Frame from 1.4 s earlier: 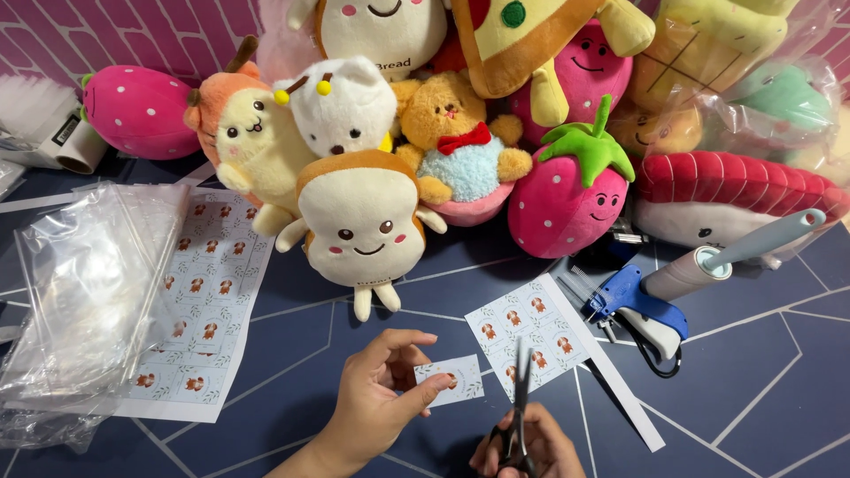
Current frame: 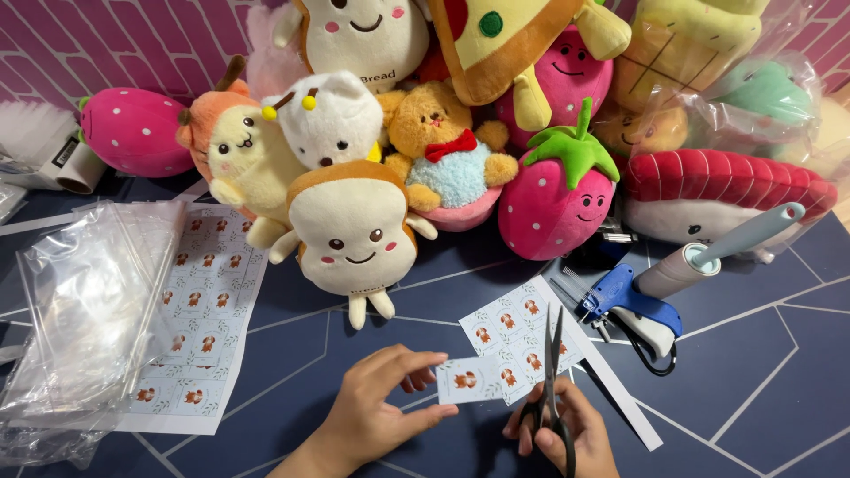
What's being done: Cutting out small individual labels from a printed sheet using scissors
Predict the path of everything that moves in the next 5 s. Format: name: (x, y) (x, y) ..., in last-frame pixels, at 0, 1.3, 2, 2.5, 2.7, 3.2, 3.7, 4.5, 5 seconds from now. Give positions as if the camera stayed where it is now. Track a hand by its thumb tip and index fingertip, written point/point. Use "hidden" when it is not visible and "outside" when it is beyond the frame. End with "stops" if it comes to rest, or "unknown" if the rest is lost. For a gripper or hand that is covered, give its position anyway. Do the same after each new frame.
black-handled scissors: (550, 389) (508, 421) stops
right hand: (538, 433)/(531, 401) (485, 461)/(492, 447) (484, 465)/(492, 446) (486, 464)/(494, 445) (486, 466)/(494, 445) (493, 463)/(493, 444) (490, 466)/(494, 444) (492, 469)/(495, 442) (484, 474)/(493, 446)

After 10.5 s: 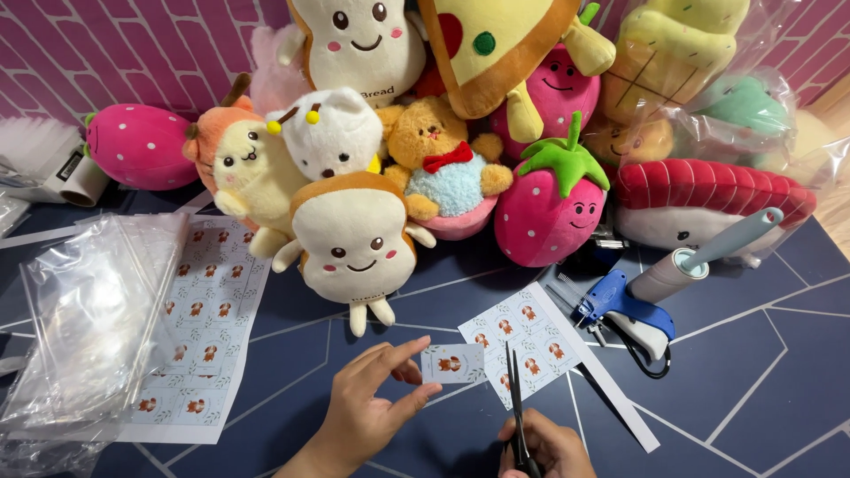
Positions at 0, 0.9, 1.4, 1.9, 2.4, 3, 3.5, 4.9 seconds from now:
black-handled scissors: (518, 417) (521, 356) (543, 352) (545, 355) (526, 355) (503, 387) (499, 406) (496, 402)
small cut-out fox label: (453, 364) (471, 385) (474, 366) (474, 370) (463, 326) (458, 347) stops
left hand: (438, 387)/(428, 343) (450, 399)/(445, 330) (468, 413)/(442, 354) (469, 409)/(444, 369) (455, 369)/(454, 348) (451, 387)/(427, 375) (451, 385)/(432, 373) (454, 384)/(434, 370)
right hand: (496, 463)/(502, 441) (492, 388)/(504, 367) (495, 384)/(515, 361) (496, 389)/(516, 364) (514, 409)/(509, 375) (507, 443)/(488, 421) (484, 457)/(485, 434) (482, 450)/(484, 433)

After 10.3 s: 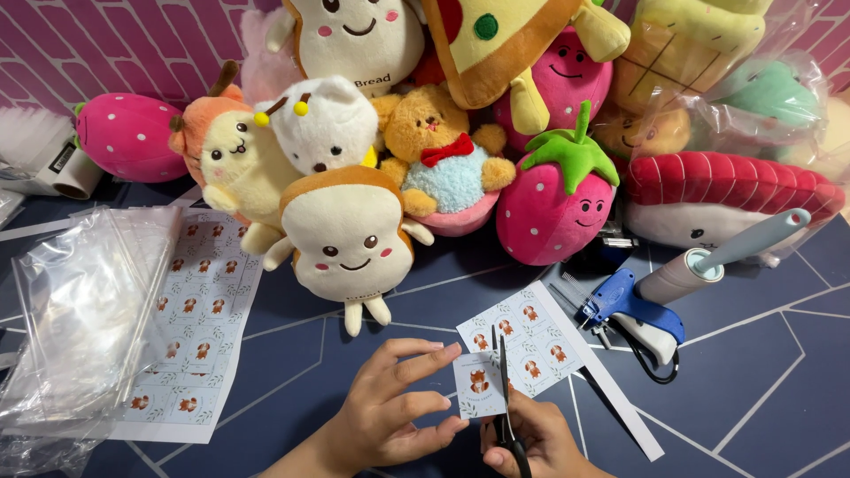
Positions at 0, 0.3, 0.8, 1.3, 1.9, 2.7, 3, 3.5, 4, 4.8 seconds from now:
black-handled scissors: (505, 402) (505, 401) (505, 402) (505, 401) (510, 391) (512, 383) (520, 371) (554, 360) (559, 361) (513, 358)
small cut-out fox label: (479, 384) (479, 384) (481, 385) (480, 384) (479, 379) (442, 339) (450, 354) (480, 409) (491, 382) (466, 351)
left hand: (466, 419)/(441, 406) (467, 420)/(442, 406) (467, 421)/(443, 406) (469, 420)/(444, 406) (465, 415)/(441, 404) (441, 377)/(410, 360) (445, 394)/(418, 368) (459, 434)/(469, 395) (481, 426)/(462, 384) (454, 383)/(424, 364)
right hand: (487, 457)/(471, 393) (486, 455)/(470, 398) (485, 451)/(472, 405) (484, 448)/(473, 400) (490, 435)/(491, 417) (485, 426)/(493, 395) (488, 409)/(500, 384) (497, 396)/(519, 366) (507, 388)/(528, 361) (494, 405)/(493, 379)

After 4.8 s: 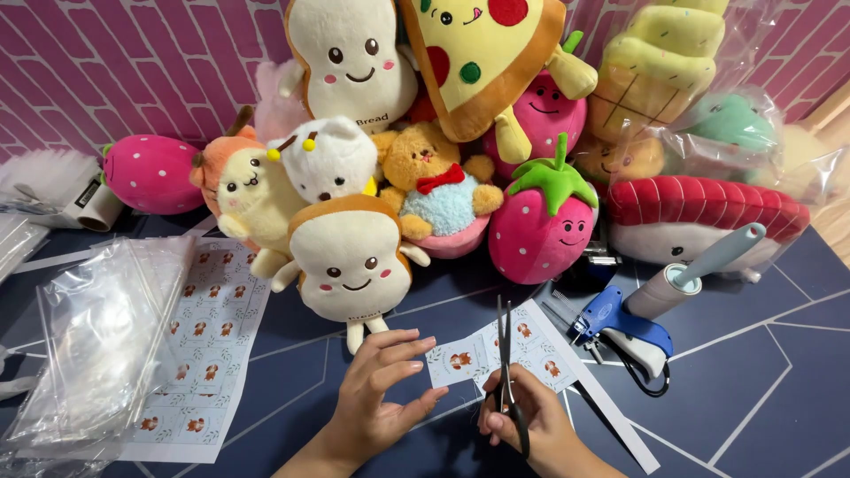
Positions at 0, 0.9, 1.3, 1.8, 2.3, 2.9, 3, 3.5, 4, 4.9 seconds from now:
black-handled scissors: (505, 372) (496, 393) (495, 393) (496, 393) (498, 396) (496, 394) (497, 394) (497, 394) (497, 394) (510, 378)
left hand: (447, 392)/(418, 373) (446, 397)/(415, 389) (448, 397)/(417, 388) (447, 398)/(416, 387) (446, 400)/(411, 387) (449, 402)/(418, 391) stops
right hand: (487, 417)/(487, 393) (482, 435)/(480, 417) (480, 434)/(480, 419) (483, 439)/(481, 417) (485, 446)/(479, 415) (480, 436)/(480, 419) (480, 436)/(481, 419) (478, 434)/(481, 421) (478, 433)/(481, 421) (490, 414)/(494, 408)

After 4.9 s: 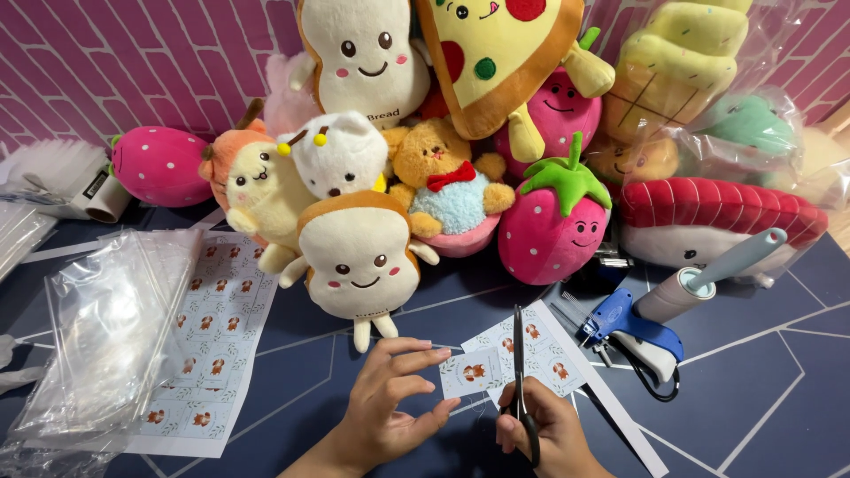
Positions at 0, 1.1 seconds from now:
small cut-out fox label: (471, 372) (440, 342)
left hand: (459, 400)/(428, 391) (447, 379)/(418, 355)
right hand: (498, 415)/(502, 410) (492, 406)/(506, 387)

